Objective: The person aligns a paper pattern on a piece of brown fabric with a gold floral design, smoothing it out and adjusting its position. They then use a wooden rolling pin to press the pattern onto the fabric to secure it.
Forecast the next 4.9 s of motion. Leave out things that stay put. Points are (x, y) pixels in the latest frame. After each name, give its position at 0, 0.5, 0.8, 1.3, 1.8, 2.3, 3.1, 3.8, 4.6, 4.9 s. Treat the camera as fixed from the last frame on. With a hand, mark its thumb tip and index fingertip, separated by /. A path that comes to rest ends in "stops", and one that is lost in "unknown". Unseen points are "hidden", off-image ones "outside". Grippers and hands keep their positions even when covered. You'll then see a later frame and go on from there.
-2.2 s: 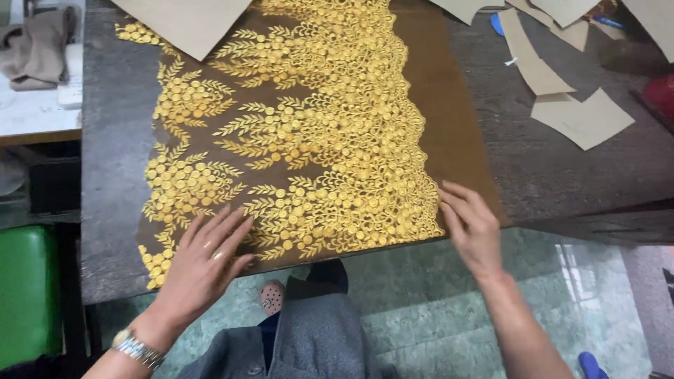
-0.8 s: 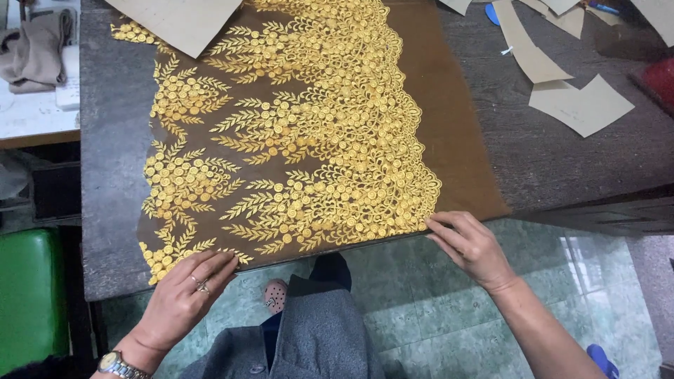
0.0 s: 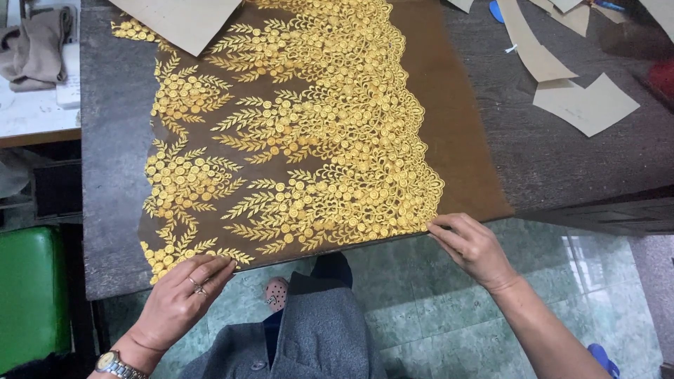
left hand: (228, 278)/(235, 264) (225, 278)/(235, 263) (220, 277)/(224, 263) (209, 275)/(216, 263) (210, 276)/(217, 263) (279, 258)/(291, 245) (362, 247)/(361, 240) (358, 245)/(359, 241) stops
right hand: (432, 236)/(428, 226) (432, 237)/(428, 228) (433, 236)/(428, 228) (433, 235)/(430, 225) (433, 234)/(432, 226) (434, 234)/(431, 224) (438, 232)/(433, 230) (421, 234)/(420, 223) (393, 241)/(389, 238) (375, 244)/(371, 236)

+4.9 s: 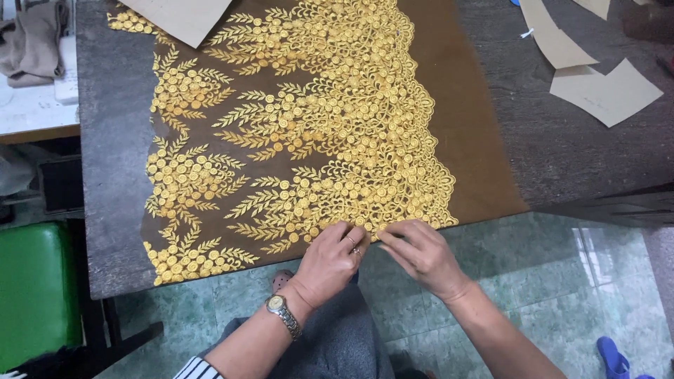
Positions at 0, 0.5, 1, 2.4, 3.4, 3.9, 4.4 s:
brown fabric with gold floral embroidery: (317, 100) (318, 100) (318, 100) (322, 98) (314, 102) (307, 100) (304, 12)
left hand: (362, 246)/(364, 241) (362, 246)/(363, 241) (363, 246)/(364, 241) (366, 245)/(366, 241) (286, 276)/(299, 255) (195, 282)/(201, 268) (225, 169)/(206, 131)
right hand: (383, 244)/(379, 236) (383, 242)/(379, 242) (397, 242)/(393, 235) (436, 233)/(436, 224) (379, 245)/(375, 236) (376, 244)/(372, 235) (370, 137)/(373, 109)

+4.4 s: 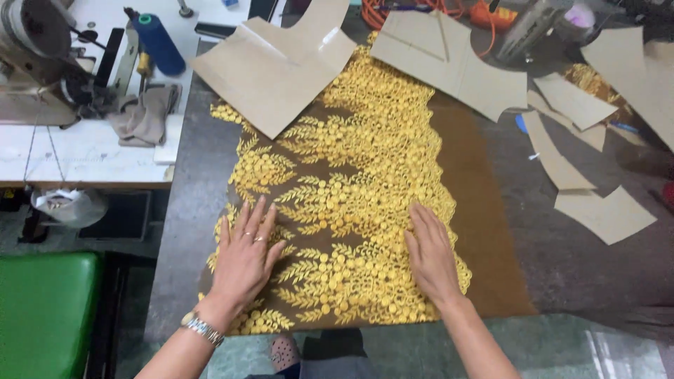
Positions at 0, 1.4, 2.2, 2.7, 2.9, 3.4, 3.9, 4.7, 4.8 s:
large paper bodice pattern with taped dart: (276, 65) (276, 65) (271, 122) (297, 236) (302, 242) (314, 251) (314, 257) (319, 252) (319, 252)
left hand: (283, 242)/(272, 209) (246, 116)/(235, 119) (193, 170)/(186, 161) (222, 264)/(219, 255) (226, 267)/(225, 257) (230, 270)/(232, 262) (223, 274)/(224, 267) stops
right hand: (406, 234)/(410, 210) (547, 222)/(538, 223) (559, 234)/(553, 256) (544, 233)/(554, 260) (544, 232)/(551, 258) (545, 233)/(553, 260) (542, 235)/(549, 262) (553, 214)/(539, 223) (507, 223)/(497, 223)

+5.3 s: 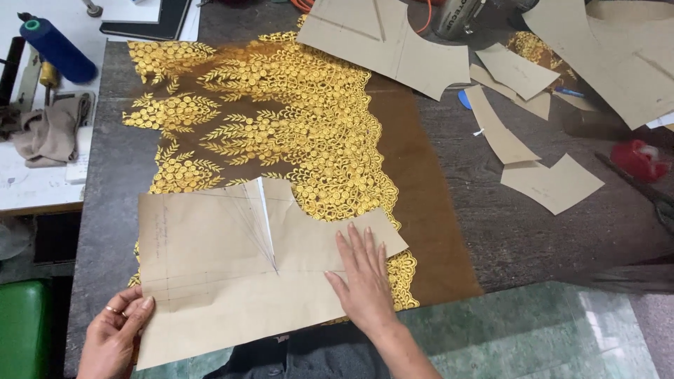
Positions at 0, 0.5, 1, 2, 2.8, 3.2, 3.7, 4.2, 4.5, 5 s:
left hand: (148, 301)/(151, 290) (146, 302)/(149, 291) (144, 301)/(147, 289) (143, 303)/(148, 293) (143, 306)/(149, 305) (160, 325)/(161, 313) (157, 324)/(158, 308) (156, 325)/(159, 308) (160, 321)/(159, 306) (162, 334)/(150, 327)
right hand: (326, 272)/(338, 232) (324, 276)/(339, 235) (321, 276)/(337, 236) (321, 278)/(335, 238) (321, 278)/(335, 238) (322, 278)/(337, 238) (322, 287)/(337, 242) (323, 292)/(340, 248) stops

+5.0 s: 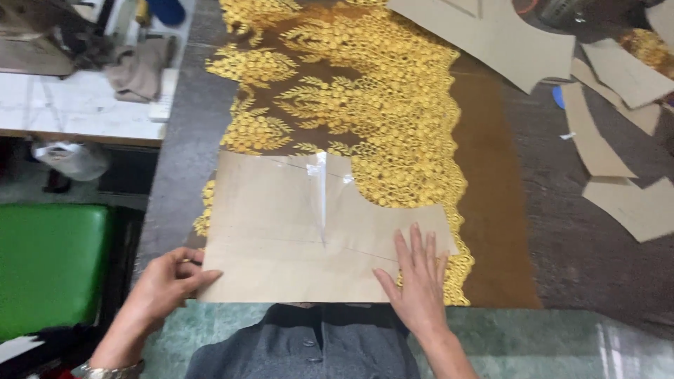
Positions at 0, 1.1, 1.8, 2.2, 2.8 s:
left hand: (218, 274)/(208, 266) (205, 279)/(200, 266) stops
right hand: (377, 271)/(398, 231) (389, 288)/(405, 242) stops

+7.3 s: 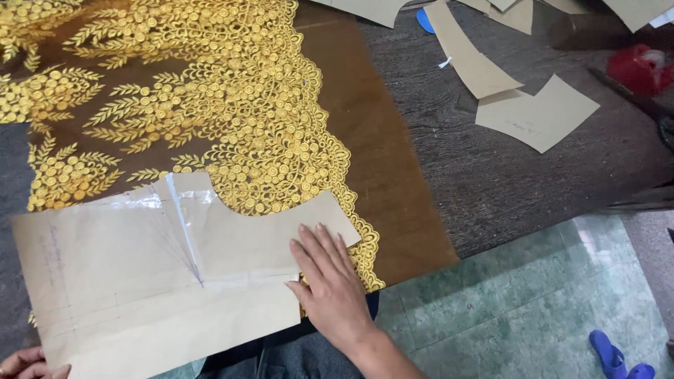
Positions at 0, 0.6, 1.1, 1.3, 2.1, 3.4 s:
large paper bodice pattern with taped dart: (174, 279) (195, 268) (196, 267) (188, 254) (132, 212) (184, 267)
right hand: (287, 281)/(291, 241) (291, 285)/(293, 239) (300, 282)/(297, 240) (356, 235)/(353, 210) (400, 233)/(393, 221) (293, 301)/(280, 282)

